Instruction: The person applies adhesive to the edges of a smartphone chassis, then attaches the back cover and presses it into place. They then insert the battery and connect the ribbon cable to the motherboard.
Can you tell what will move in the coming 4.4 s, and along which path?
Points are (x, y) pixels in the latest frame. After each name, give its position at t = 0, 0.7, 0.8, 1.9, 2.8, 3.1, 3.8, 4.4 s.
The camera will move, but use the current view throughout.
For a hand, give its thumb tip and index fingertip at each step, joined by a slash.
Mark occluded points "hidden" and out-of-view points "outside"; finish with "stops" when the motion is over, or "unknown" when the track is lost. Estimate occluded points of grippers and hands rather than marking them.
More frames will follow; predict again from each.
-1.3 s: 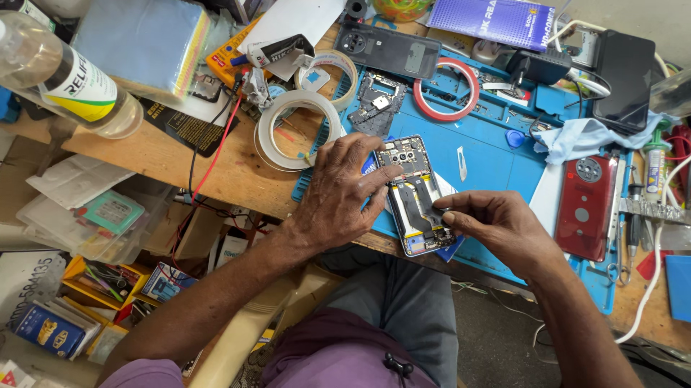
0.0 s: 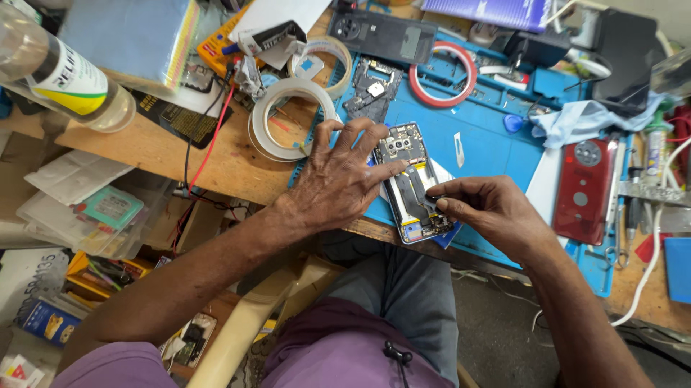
flat blue and white box: (438, 185) (438, 185) (438, 185) (438, 185) (438, 185) (399, 192) (393, 194) (393, 194)
small black phone module with silver patch: (373, 93) (373, 93) (373, 93) (373, 93) (373, 93) (373, 93) (386, 69) (439, 113)
left hand: (380, 183)/(403, 162) (395, 221)/(427, 192) (392, 224)/(425, 194) (402, 220)/(426, 187) (371, 166)/(389, 127) (336, 127)/(344, 93) (381, 67)/(385, 59) (440, 110)/(448, 94)
right hand: (441, 204)/(430, 195) (445, 208)/(440, 193) (457, 219)/(444, 201) (469, 210)/(451, 187) (409, 214)/(441, 158) (431, 220)/(447, 150) (459, 196)/(482, 155) (435, 134)/(435, 118)

